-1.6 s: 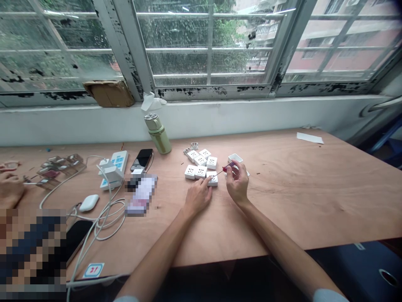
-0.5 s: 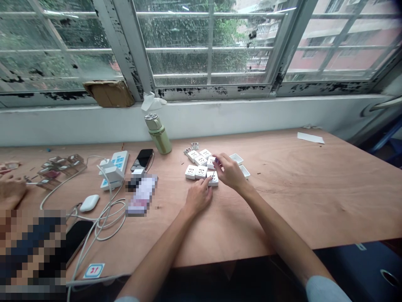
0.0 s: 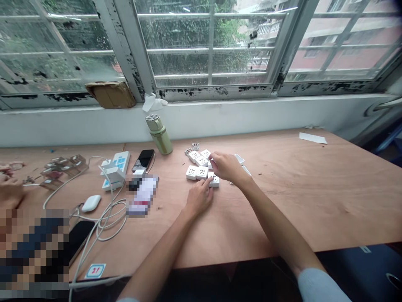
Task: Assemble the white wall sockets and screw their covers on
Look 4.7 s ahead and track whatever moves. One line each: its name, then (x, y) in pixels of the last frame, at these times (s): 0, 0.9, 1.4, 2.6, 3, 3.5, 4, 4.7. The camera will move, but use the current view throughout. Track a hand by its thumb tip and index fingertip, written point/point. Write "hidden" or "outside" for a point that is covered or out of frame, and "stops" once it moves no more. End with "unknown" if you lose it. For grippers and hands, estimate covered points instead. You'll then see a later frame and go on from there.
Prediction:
right hand: (213, 161)/(210, 161) (218, 169)/(214, 169) (218, 167)/(214, 169) (217, 168)/(213, 169) stops

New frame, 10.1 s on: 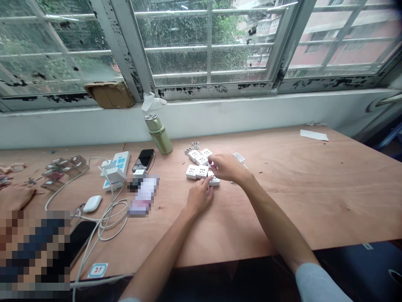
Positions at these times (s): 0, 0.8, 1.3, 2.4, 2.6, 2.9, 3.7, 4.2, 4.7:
small purple-handled screwdriver: (212, 165) (211, 165) (212, 165) (212, 165) (213, 162) (220, 162) (219, 168) (223, 170) (223, 170)
left hand: (211, 188)/(213, 179) (211, 188)/(213, 179) (210, 187)/(212, 178) (211, 188)/(213, 179) (211, 188)/(213, 178) (211, 187)/(210, 177) (209, 186)/(211, 177) (210, 186)/(208, 179) (210, 190)/(207, 195)
right hand: (215, 166)/(213, 168) (216, 168)/(212, 168) (215, 167)/(212, 167) (215, 166)/(213, 168) (214, 162)/(213, 163) (222, 161)/(220, 163) (221, 169)/(219, 171) (220, 168)/(219, 170) (221, 186)/(222, 187)

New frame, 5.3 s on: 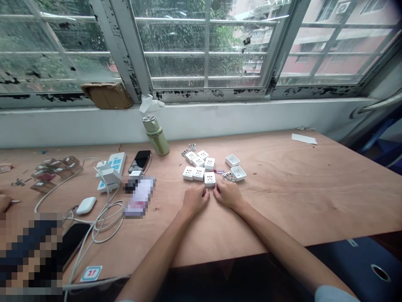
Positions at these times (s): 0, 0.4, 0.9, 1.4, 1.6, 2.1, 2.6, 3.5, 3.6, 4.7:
white square socket cover: (239, 173) (239, 173) (239, 173) (239, 173) (239, 173) (236, 172) (239, 172) (226, 172) stops
left hand: (207, 190)/(204, 195) (207, 190)/(204, 195) (208, 189)/(208, 181) (208, 189)/(208, 180) (210, 189)/(210, 184) (221, 186)/(219, 183) (222, 186)/(220, 177) (223, 183)/(220, 182) (223, 182)/(220, 183) (222, 178)/(220, 184)
right hand: (216, 188)/(218, 189) (216, 187)/(218, 188) (225, 182)/(223, 179) (221, 185)/(217, 182) (222, 182)/(220, 180) (232, 175)/(234, 171) (233, 173)/(240, 166) (224, 178)/(228, 168) (225, 177)/(227, 168) (227, 177)/(227, 174)

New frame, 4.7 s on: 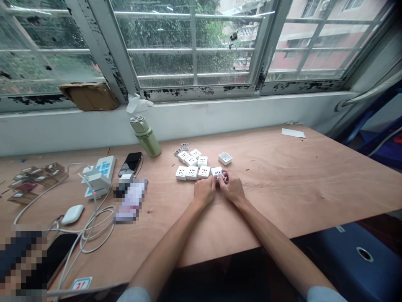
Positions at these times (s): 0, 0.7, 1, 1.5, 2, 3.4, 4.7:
left hand: (215, 177)/(213, 183) (215, 178)/(213, 183) (214, 178)/(212, 183) (213, 177)/(211, 178) (213, 177)/(211, 178) (213, 177)/(211, 175) (218, 178)/(213, 174)
right hand: (220, 175)/(220, 172) (221, 176)/(220, 174) (221, 176)/(220, 175) (221, 176)/(219, 175) (220, 177)/(219, 178) (220, 177)/(218, 177) (228, 180)/(222, 167)

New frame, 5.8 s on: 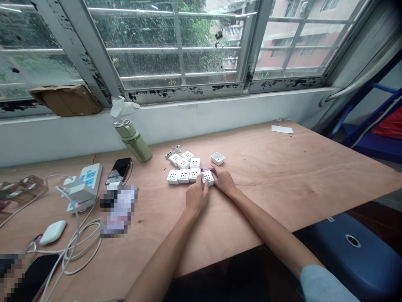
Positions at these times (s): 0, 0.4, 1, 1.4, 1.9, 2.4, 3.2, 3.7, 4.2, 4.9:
right hand: (212, 172)/(210, 166) (212, 174)/(207, 167) (212, 174)/(206, 168) (209, 174)/(204, 172) (212, 170)/(207, 160) (206, 176)/(201, 168) (208, 179)/(201, 173) (210, 179)/(201, 173) (209, 180)/(201, 175) (208, 178)/(204, 171)

